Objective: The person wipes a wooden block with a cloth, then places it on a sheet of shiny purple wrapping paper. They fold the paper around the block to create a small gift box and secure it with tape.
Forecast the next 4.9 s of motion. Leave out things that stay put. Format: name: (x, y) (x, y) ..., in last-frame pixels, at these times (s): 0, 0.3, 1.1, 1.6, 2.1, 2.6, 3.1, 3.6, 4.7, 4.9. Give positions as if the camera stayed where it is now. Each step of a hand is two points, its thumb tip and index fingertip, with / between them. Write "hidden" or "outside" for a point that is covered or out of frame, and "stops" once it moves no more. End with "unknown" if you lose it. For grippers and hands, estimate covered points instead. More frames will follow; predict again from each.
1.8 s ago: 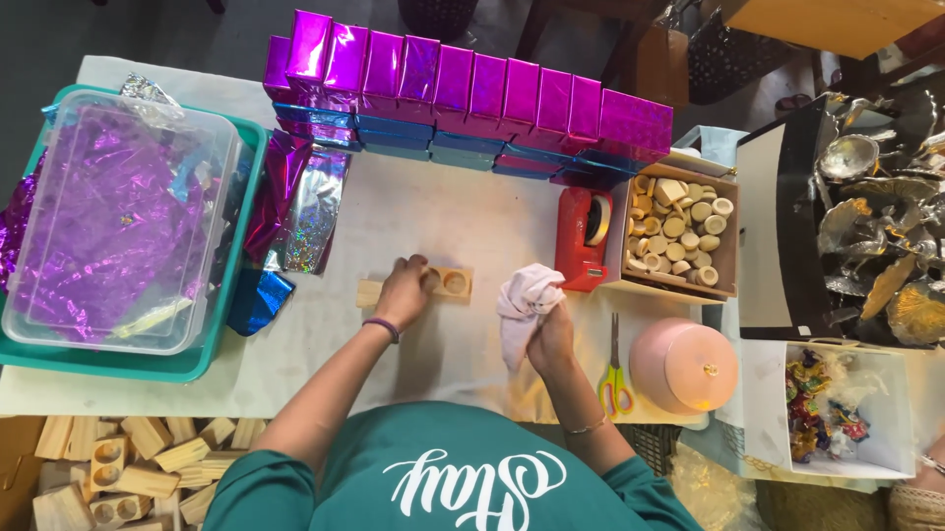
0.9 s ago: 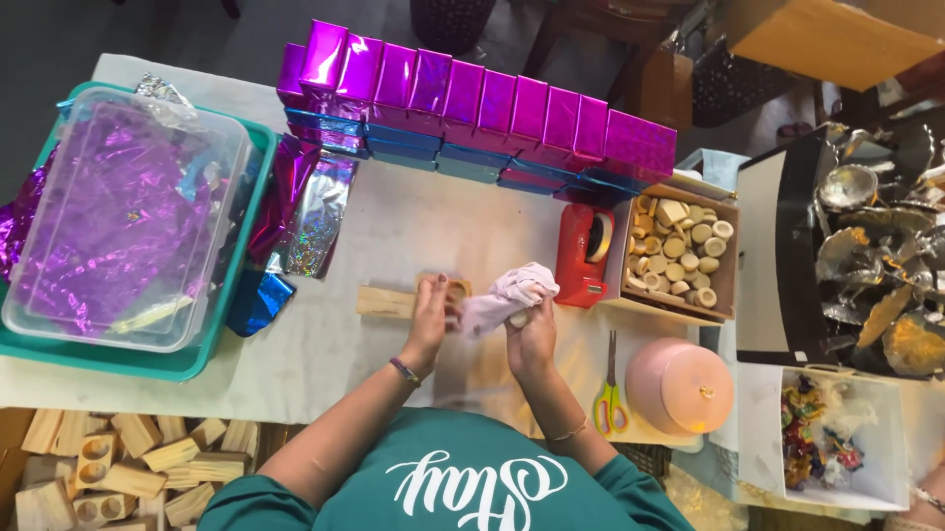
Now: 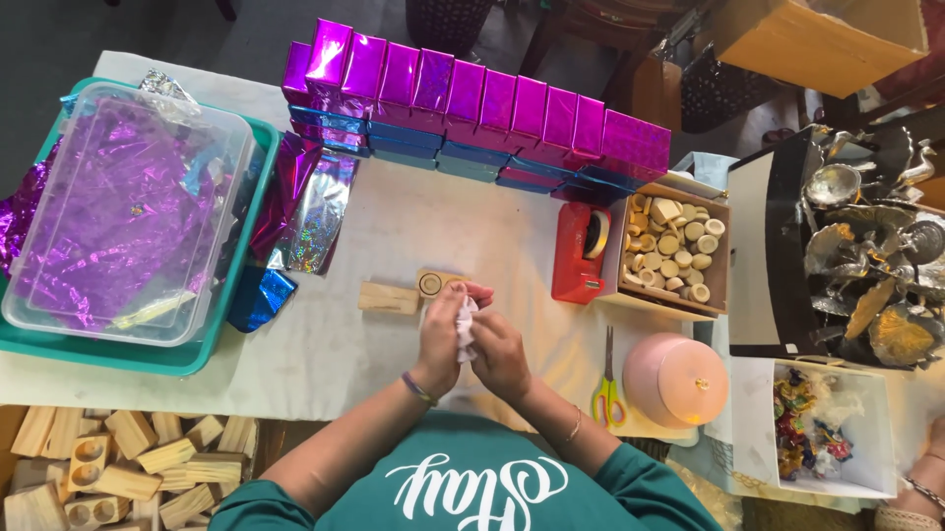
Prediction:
pale pink cloth: (467, 327) (475, 363) (565, 315) (592, 331) stops
plain wooden block lid: (388, 298) (388, 298) (388, 298) (388, 298) (387, 293) (428, 253) (447, 285) (438, 285) stops
small round wooden cup: hidden hidden (440, 309) (448, 318) (455, 288) (455, 288) hidden hidden hidden hidden
purple and silver wrapping sheet: (286, 192) (286, 192) (286, 192) (286, 192) (286, 192) (286, 192) (286, 192) (286, 192) (295, 171) (295, 176)
left hand: (460, 287)/(475, 287) (499, 340)/(508, 324) (443, 292)/(448, 271) (448, 305)/(460, 282) (355, 306)/(363, 300) (448, 293)/(414, 236) (444, 298)/(440, 261) (255, 214)/(248, 201) (261, 198)/(263, 188) (264, 201)/(265, 201)
right hand: (469, 339)/(464, 328) (479, 344)/(467, 313) (581, 321)/(581, 296) (446, 337)/(447, 306) (452, 307)/(462, 271) (456, 311)/(475, 263) (458, 311)/(466, 274) (464, 311)/(471, 279) stops

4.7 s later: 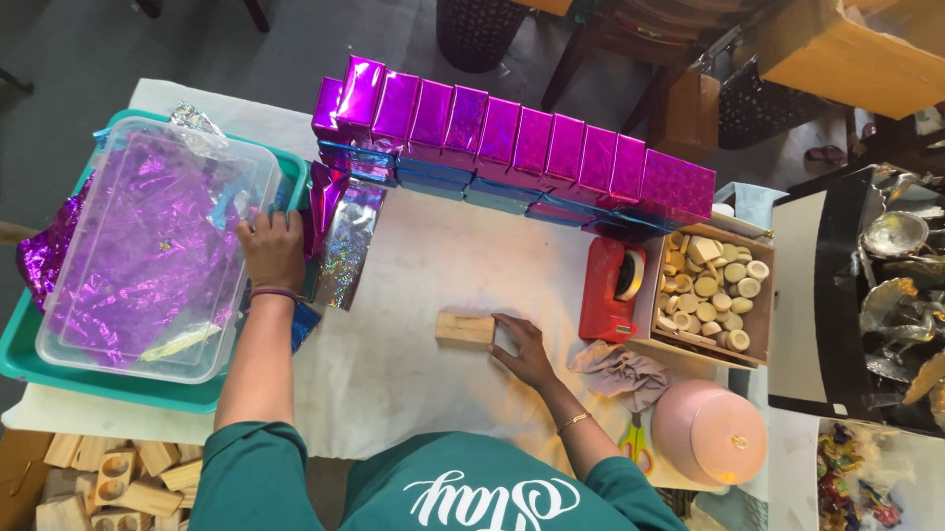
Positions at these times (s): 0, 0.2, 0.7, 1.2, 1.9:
plain wooden block lid: (465, 327) (465, 328) (467, 327) (465, 336) (512, 354)
wooden block with two holes: (464, 341) (464, 341) (465, 342) (463, 352) (508, 370)
purple and silver wrapping sheet: (323, 207) (322, 211) (322, 223) (371, 257) (421, 295)
left hand: (288, 229)/(290, 219) (291, 232)/(293, 232) (304, 234)/(300, 229) (430, 313)/(429, 297) (445, 339)/(436, 300)
right hand: (489, 349)/(496, 316) (489, 348)/(496, 315) (490, 351)/(497, 315) (477, 359)/(482, 319) (517, 378)/(532, 344)

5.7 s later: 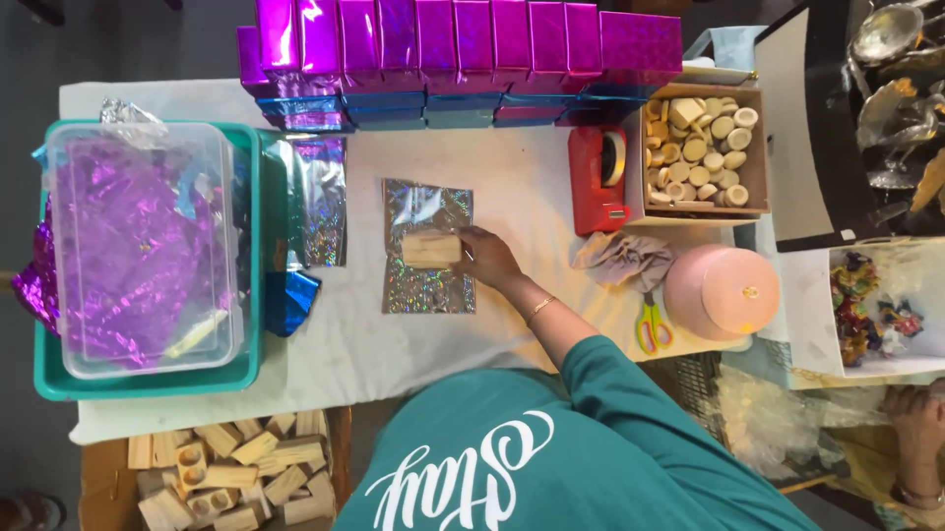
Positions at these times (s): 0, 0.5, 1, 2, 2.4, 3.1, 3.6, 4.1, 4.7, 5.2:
plain wooden block lid: (431, 248) (433, 255) (436, 257) (427, 246) (435, 228) hidden hidden hidden hidden hidden
purple and silver wrapping sheet: (430, 248) (430, 248) (430, 248) (429, 227) (432, 220) (424, 231) (429, 233) (431, 232) (419, 221) (422, 223)
right hand: (453, 272)/(452, 234) (455, 272)/(454, 232) (458, 275)/(454, 236) (465, 278)/(478, 243) (462, 252)/(468, 221) (454, 246)/(454, 219) (455, 244)/(456, 226) (434, 298)/(419, 278) (447, 264)/(432, 236) (456, 259)/(442, 234)

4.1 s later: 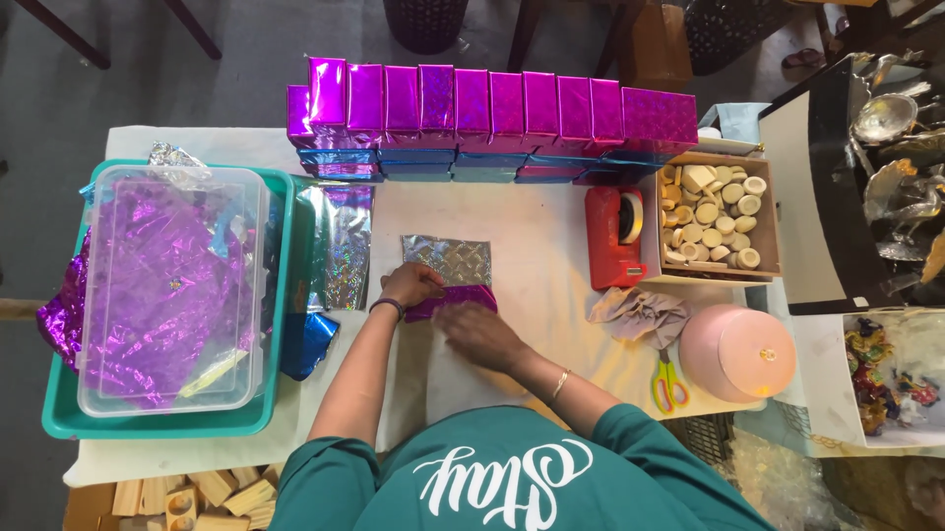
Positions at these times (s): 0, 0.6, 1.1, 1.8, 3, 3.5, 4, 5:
purple and silver wrapping sheet: (447, 277) (438, 267) (440, 270) (446, 264) (456, 259) (450, 249) (458, 254) (458, 267)
left hand: (441, 294)/(439, 285) (446, 292)/(431, 266) outside/(21, 448) (409, 323)/(388, 299) outside (432, 258)/(424, 222) (449, 287)/(453, 276) (446, 305)/(450, 283)
right hand: (450, 342)/(437, 323) (463, 309)/(451, 281) (472, 305)/(459, 281) (477, 306)/(467, 275) (487, 300)/(478, 265) (475, 293)/(466, 264) (476, 301)/(467, 268) (481, 312)/(478, 278)

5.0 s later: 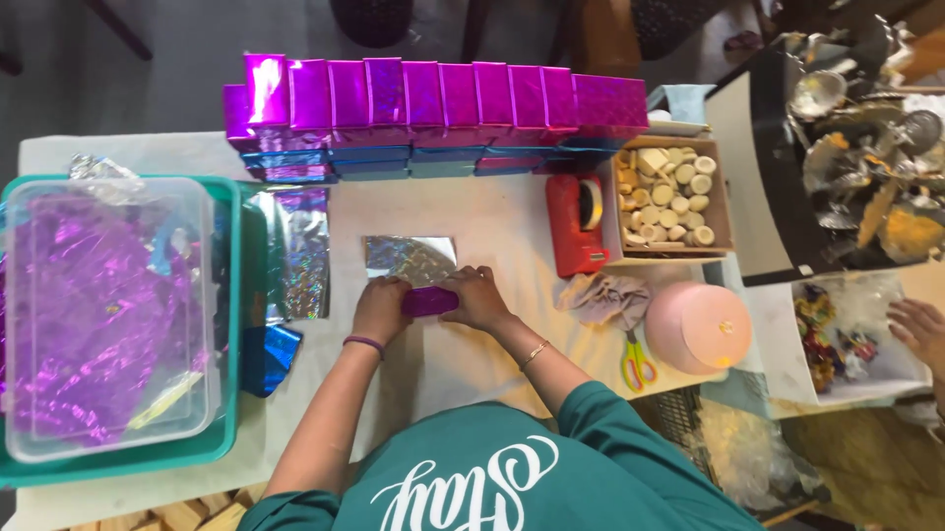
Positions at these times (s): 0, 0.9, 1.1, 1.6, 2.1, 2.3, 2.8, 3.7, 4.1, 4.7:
piece of clear tape: hidden hidden hidden hidden (598, 235) (597, 247) (595, 253) (583, 264) (404, 279) (429, 298)
right hand: (445, 322)/(440, 287) (600, 242)/(603, 242) (601, 241)/(603, 242) (602, 244)/(604, 242) (604, 244)/(608, 241) (604, 251)/(621, 245) (600, 258)/(609, 259) (574, 262)/(574, 258) (412, 276)/(407, 274) (439, 292)/(429, 280)

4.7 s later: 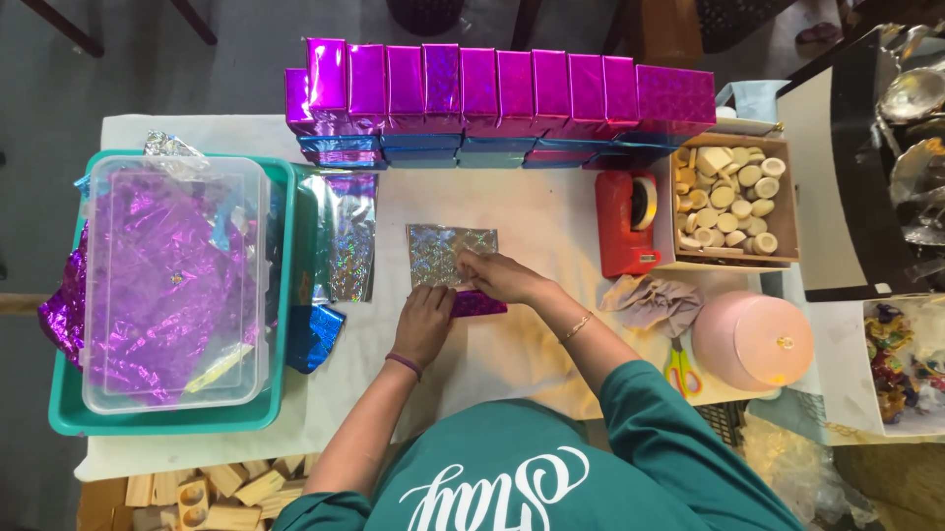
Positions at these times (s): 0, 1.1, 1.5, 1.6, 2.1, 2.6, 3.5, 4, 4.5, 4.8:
purple and silver wrapping sheet: (455, 271) (453, 271) (458, 267) (461, 271) (458, 278) (466, 278) (455, 292) stops
left hand: (450, 315)/(452, 291) (449, 315)/(451, 291) (449, 312)/(453, 287) (450, 307)/(452, 287) (437, 253)/(431, 238) (435, 258)/(433, 255) (437, 318)/(450, 296) (444, 315)/(450, 293) (443, 319)/(448, 307) (441, 320)/(449, 307)
right hand: (473, 280)/(464, 267) (473, 283)/(472, 267) (498, 286)/(475, 278) (502, 278)/(486, 267) (471, 268)/(492, 216) (504, 264)/(501, 244) (477, 319)/(464, 263) (486, 311)/(480, 301) (516, 275)/(497, 250) (494, 280)/(485, 273)

